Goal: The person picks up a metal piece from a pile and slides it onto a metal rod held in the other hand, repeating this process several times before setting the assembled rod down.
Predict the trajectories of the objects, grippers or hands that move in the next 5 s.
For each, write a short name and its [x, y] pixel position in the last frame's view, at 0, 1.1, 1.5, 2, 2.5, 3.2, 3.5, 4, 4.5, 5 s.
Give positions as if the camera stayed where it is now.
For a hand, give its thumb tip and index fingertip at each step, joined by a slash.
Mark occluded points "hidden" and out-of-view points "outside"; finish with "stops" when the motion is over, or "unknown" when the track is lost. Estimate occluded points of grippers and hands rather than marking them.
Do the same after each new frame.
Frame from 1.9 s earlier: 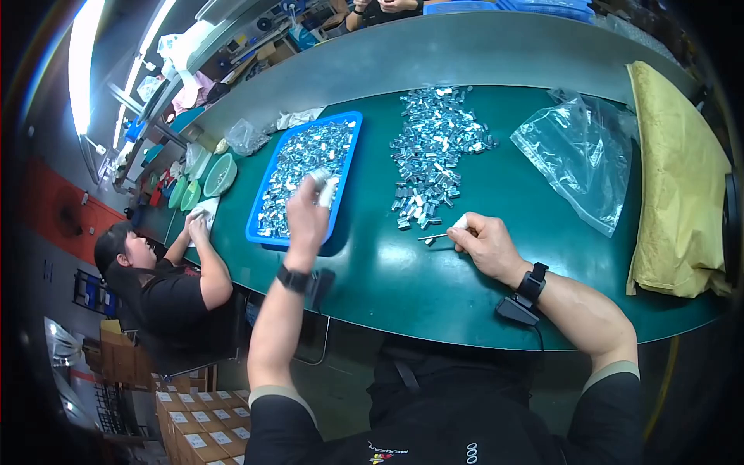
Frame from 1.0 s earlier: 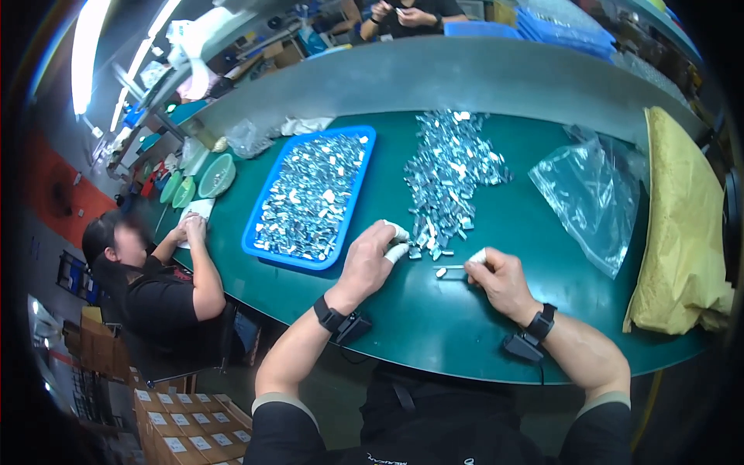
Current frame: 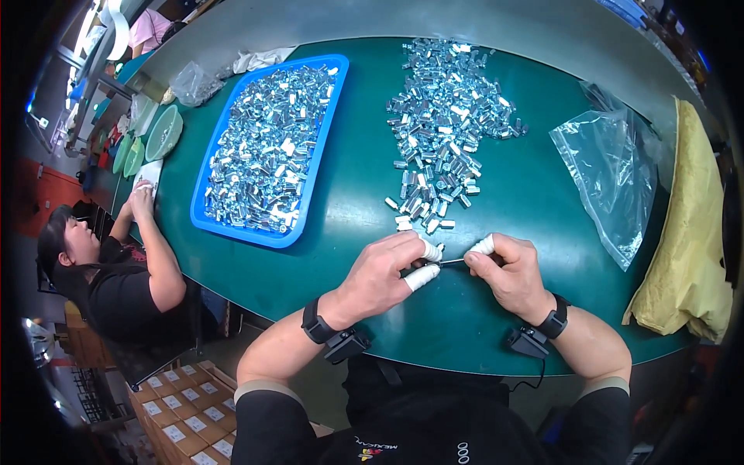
thin metal rod: [452, 260] [449, 259] [444, 240] [431, 244] [440, 234] [445, 232] [443, 240] stops
small silver metal sleeve: hidden hidden hidden hidden [419, 227] [420, 230] [421, 239] [425, 240] [436, 240] [431, 242]
left hand: [432, 270]/[436, 257] [439, 269]/[438, 257] [315, 160]/[311, 145] [383, 176]/[386, 165] [415, 228]/[411, 212] [419, 240]/[416, 227] [421, 245]/[418, 236] [423, 248]/[421, 237] [442, 251]/[442, 234] [442, 250]/[440, 236]
right hand: [469, 254]/[473, 260] [457, 252]/[464, 268] [466, 232]/[465, 248] [450, 232]/[454, 249] [458, 226]/[458, 245] [466, 224]/[463, 241] [459, 230]/[463, 251] [464, 232]/[463, 253] [464, 241]/[462, 254] [464, 238]/[467, 258]

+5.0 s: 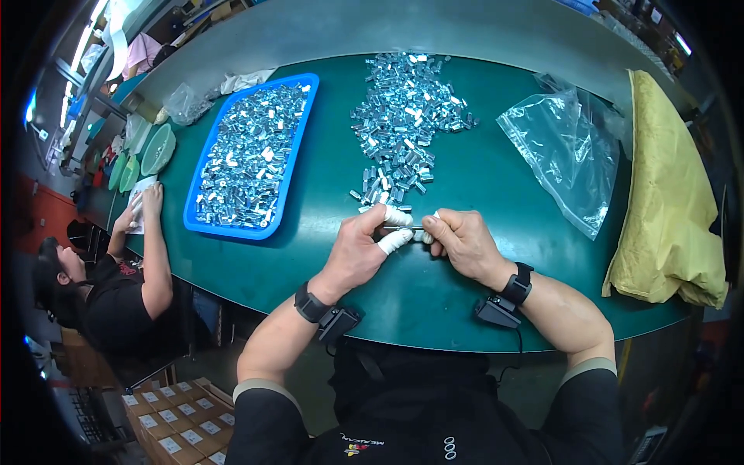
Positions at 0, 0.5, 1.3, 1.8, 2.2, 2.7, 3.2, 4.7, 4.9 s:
small silver metal sleeve: hidden hidden [358, 206] [382, 215] [393, 226] [393, 221] [362, 210] hidden hidden
small silver metal sleeve: hidden hidden hidden hidden hidden hidden hidden [392, 222] [400, 236]
left hand: [407, 236]/[404, 223] [282, 162]/[275, 144] [353, 214]/[356, 202] [380, 216]/[381, 206] [394, 230]/[391, 220] [390, 224]/[388, 216] [356, 213]/[354, 200] [393, 232]/[392, 221] [399, 240]/[398, 228]
right hand: [425, 222]/[431, 242] [430, 209]/[434, 233] [421, 221]/[424, 235] [423, 219]/[425, 229] [422, 223]/[426, 237] [428, 213]/[431, 234] [429, 207]/[431, 228] [422, 220]/[426, 234] [422, 223]/[427, 242]

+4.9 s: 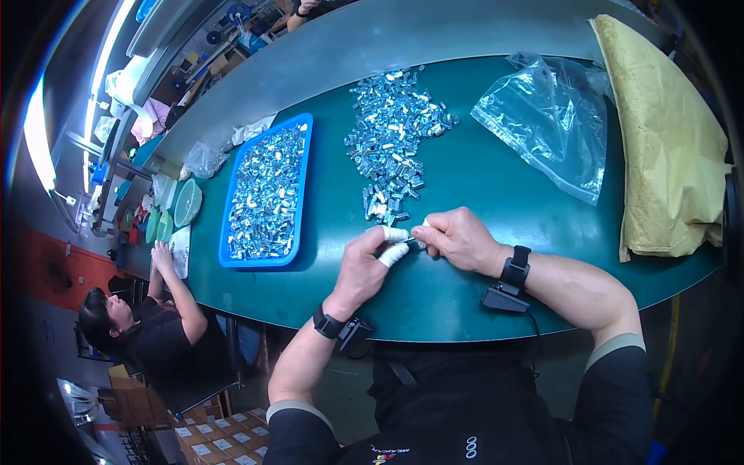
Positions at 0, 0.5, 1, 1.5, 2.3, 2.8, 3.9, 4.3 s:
thin metal rod: [410, 239] [411, 236] [408, 223] [403, 224] [407, 226] [410, 237] [406, 225] [407, 216]
small silver metal sleeve: [403, 242] [405, 239] [377, 229] hidden hidden hidden hidden hidden
small silver metal sleeve: hidden hidden hidden [371, 226] [390, 233] [399, 240] hidden hidden
left hand: [403, 245]/[400, 235] [405, 246]/[404, 235] [375, 234]/[373, 224] [368, 233]/[367, 220] [388, 237]/[387, 228] [397, 248]/[396, 238] [288, 188]/[281, 179] [389, 243]/[387, 229]
right hand: [418, 226]/[428, 243] [416, 225]/[427, 241] [421, 214]/[429, 234] [418, 214]/[428, 231] [421, 213]/[429, 230] [419, 228]/[432, 245] [419, 212]/[431, 236] [423, 204]/[431, 229]

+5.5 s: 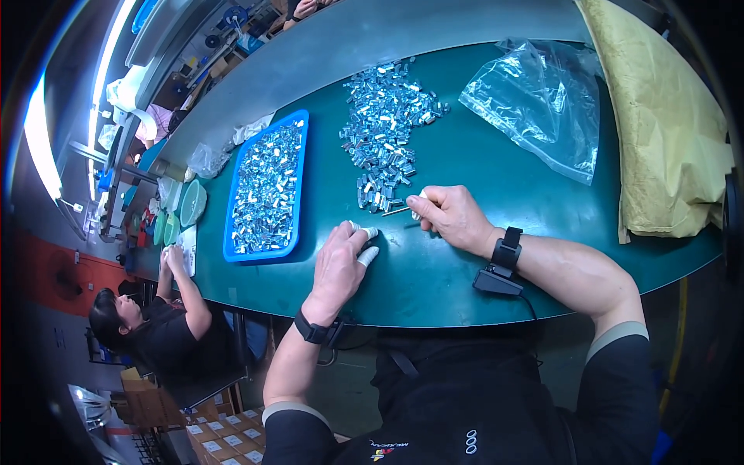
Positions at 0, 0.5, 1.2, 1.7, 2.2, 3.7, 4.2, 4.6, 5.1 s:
thin metal rod: [396, 212] [393, 222] [399, 224] [403, 225] [397, 209] [399, 224] [400, 231] [406, 231] [403, 224]
small silver metal sleeve: [373, 239] [378, 225] [390, 227] hidden hidden hidden hidden hidden hidden
left hand: [374, 249]/[373, 233] [373, 224]/[372, 214] [391, 229]/[390, 222] unknown
right hand: [409, 199]/[423, 221] [405, 215]/[418, 230] [408, 215]/[419, 232] [405, 218]/[421, 235] [409, 202]/[418, 223] [409, 217]/[420, 231] [406, 229]/[421, 235] [413, 228]/[425, 233] [412, 213]/[424, 227]

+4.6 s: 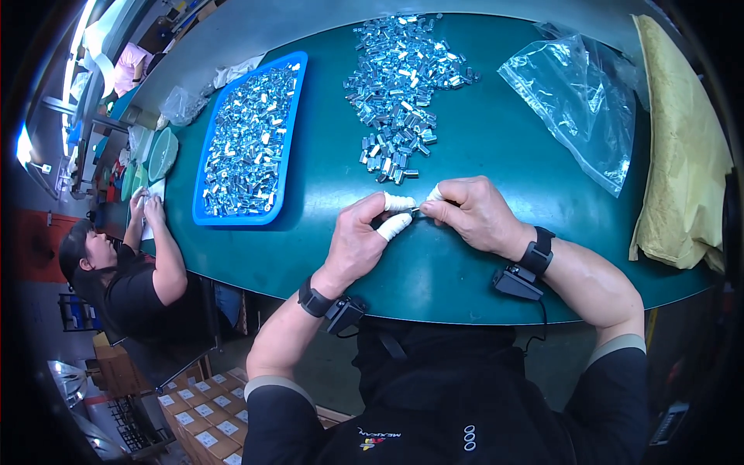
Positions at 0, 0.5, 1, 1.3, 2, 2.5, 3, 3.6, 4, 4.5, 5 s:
thin metal rod: [415, 209] [414, 200] [408, 190] [408, 188] [411, 198] [417, 200] [417, 204] [413, 194] [414, 169] [407, 176] [403, 187]
small silver metal sleeve: hidden hidden hidden [375, 177] [397, 201] [409, 203] [409, 206] [403, 196] [366, 171] hidden hidden
small silver metal sleeve: hidden hidden hidden hidden hidden hidden hidden hidden hidden [363, 155] [363, 177]
left hand: [406, 219]/[407, 204] [398, 211]/[399, 197] [303, 141]/[299, 126] [367, 186]/[369, 172] [396, 209]/[394, 198] [410, 214]/[406, 200] [412, 215]/[407, 203] [402, 203]/[398, 192] [359, 177]/[357, 168] [349, 161]/[352, 140] [355, 192]/[357, 176]
right hand: [426, 207]/[437, 214] [428, 189]/[436, 207] [429, 179]/[435, 201] [428, 179]/[434, 200] [426, 190]/[428, 198] [426, 191]/[436, 207] [425, 199]/[442, 213] [424, 188]/[429, 203] [432, 172]/[431, 185] [429, 174]/[429, 188] [425, 184]/[428, 193]

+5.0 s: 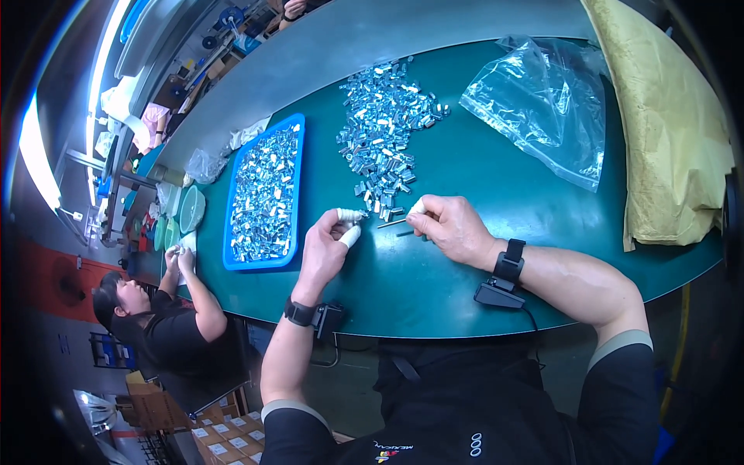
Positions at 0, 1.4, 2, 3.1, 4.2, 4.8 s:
thin metal rod: [392, 223] [407, 236] [405, 235] [409, 196] [398, 229] [394, 230]
small silver metal sleeve: [362, 219] [403, 242] [400, 239] hidden hidden hidden
small silver metal sleeve: hidden hidden hidden [371, 206] [368, 242] [380, 237]
left hand: [357, 232]/[356, 218] [404, 248]/[402, 237] [402, 248]/[400, 238] [365, 215]/[362, 201] [366, 252]/[363, 233] [384, 247]/[379, 236]
right hand: [410, 217]/[416, 225] [413, 228]/[427, 241] [409, 230]/[429, 240] [426, 188]/[427, 207] [411, 218]/[424, 231] [410, 223]/[421, 234]

